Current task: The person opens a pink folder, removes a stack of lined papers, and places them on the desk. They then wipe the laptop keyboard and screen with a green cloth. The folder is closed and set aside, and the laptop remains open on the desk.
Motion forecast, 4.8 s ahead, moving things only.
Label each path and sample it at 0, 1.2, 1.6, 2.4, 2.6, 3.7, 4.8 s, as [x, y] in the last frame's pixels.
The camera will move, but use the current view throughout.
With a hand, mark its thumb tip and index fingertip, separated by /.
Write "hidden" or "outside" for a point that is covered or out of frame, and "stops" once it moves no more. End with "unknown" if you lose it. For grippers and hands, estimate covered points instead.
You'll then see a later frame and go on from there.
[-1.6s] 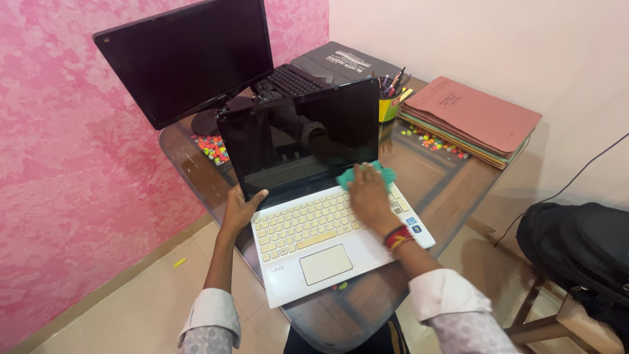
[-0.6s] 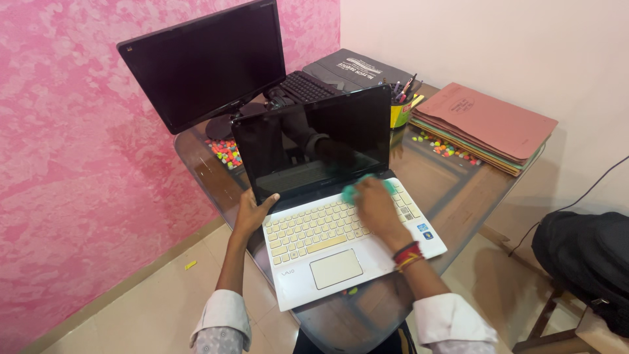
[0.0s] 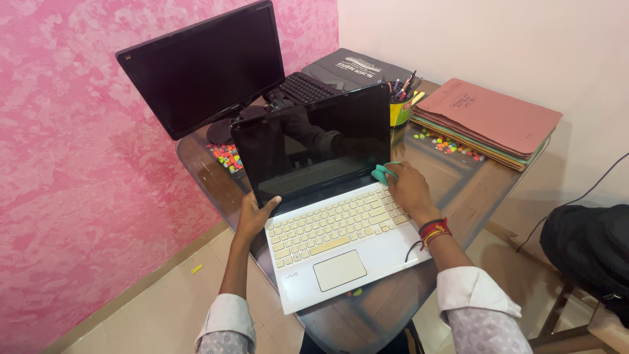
green cloth: [382, 174] [388, 180] [356, 233] [372, 237] [397, 225] [392, 258] [431, 232]
right hand: [390, 177]/[387, 168] [373, 184]/[370, 172] [348, 253]/[338, 237] [364, 254]/[355, 237] [387, 242]/[378, 224] [391, 281]/[376, 256] [422, 241]/[426, 222]

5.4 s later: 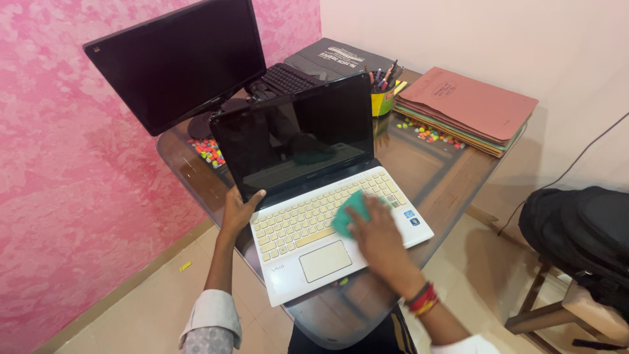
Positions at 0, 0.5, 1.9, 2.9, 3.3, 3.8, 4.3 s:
green cloth: [354, 212] [358, 173] [303, 209] [268, 208] [306, 209] [261, 208] [330, 216]
left hand: [263, 192]/[259, 183] [263, 192]/[258, 185] [273, 209]/[259, 189] [274, 234]/[263, 214] [295, 233]/[301, 210] [260, 226]/[255, 204] [320, 223]/[337, 197]
right hand: [351, 227]/[348, 207] [349, 181]/[355, 163] [312, 207]/[310, 192] [366, 181]/[362, 169] stops

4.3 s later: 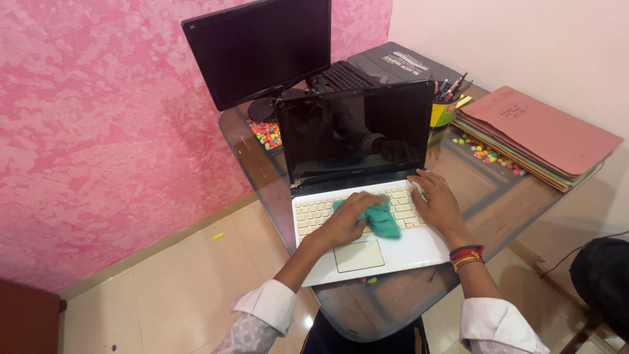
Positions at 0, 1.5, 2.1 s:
green cloth: [374, 216] [345, 205] [418, 237]
left hand: [363, 221]/[385, 199] [336, 221]/[345, 201] [396, 249]/[422, 232]

